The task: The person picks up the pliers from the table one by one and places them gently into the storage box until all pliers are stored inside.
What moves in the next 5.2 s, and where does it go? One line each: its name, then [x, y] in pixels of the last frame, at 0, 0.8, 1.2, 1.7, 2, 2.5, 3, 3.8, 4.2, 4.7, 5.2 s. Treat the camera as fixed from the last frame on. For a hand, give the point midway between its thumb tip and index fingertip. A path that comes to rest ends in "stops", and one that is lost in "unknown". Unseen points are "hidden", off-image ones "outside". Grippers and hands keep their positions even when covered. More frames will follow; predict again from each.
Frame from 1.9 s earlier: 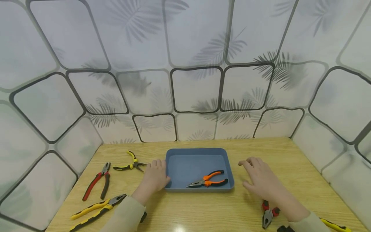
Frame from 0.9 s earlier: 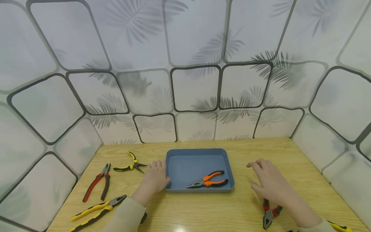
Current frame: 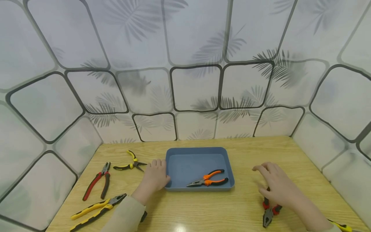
right hand: [254, 177] [263, 184] [265, 187] [269, 191] [270, 193] [272, 195] [273, 196] [273, 201] [270, 199] [273, 204] [273, 207]

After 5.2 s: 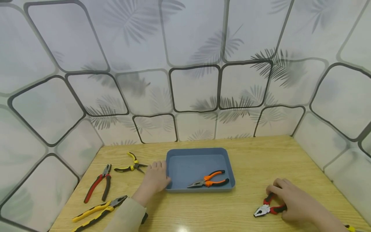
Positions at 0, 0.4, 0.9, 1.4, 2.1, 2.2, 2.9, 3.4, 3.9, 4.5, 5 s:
red and black combination pliers: [269, 208] [265, 202] [263, 195] [263, 195] [260, 187] [259, 186] [254, 182] [249, 180] [245, 178] [241, 176] [238, 174]
right hand: [275, 204] [272, 201] [270, 196] [271, 196] [266, 189] [265, 188] [260, 184] [256, 181] [252, 179] [249, 176] [246, 175]

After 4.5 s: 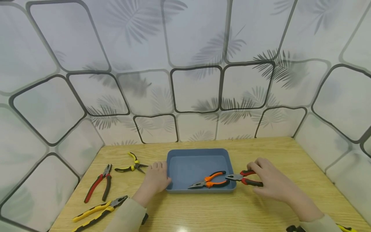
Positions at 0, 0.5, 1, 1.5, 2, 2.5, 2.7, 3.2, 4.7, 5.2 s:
red and black combination pliers: [242, 177] [239, 176] [235, 174] [232, 175] [228, 175] [226, 174] [225, 174] [220, 173] [213, 172] [210, 170]
right hand: [250, 178] [247, 176] [242, 174] [238, 175] [234, 175] [232, 174] [232, 174] [228, 172] [219, 170] [216, 168]

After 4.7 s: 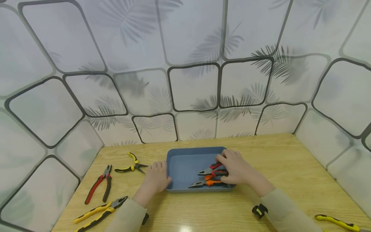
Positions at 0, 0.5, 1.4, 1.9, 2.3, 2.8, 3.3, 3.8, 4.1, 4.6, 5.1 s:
red and black combination pliers: [213, 171] [210, 168] [205, 168] stops
right hand: [218, 169] [216, 167] [211, 167] [210, 168] [209, 164] [210, 165] [212, 166] [215, 166] [217, 166] [219, 166] [222, 166]

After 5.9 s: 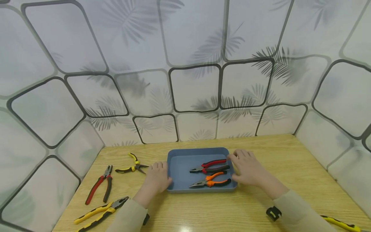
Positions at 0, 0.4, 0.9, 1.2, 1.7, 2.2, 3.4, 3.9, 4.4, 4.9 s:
right hand: [230, 167] [232, 166] [234, 166] [236, 166] [240, 167] [242, 167] [249, 169] [251, 171] [254, 174] [257, 175]

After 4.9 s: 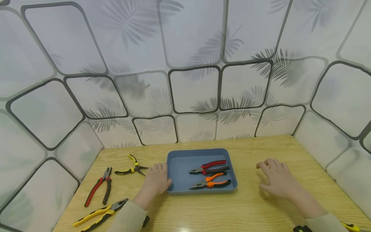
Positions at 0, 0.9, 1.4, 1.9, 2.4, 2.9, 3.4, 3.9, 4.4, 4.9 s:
right hand: [257, 175] [263, 181] [266, 183] [271, 186] [275, 187] [278, 190] [282, 190] [289, 196] [295, 198] [302, 206]

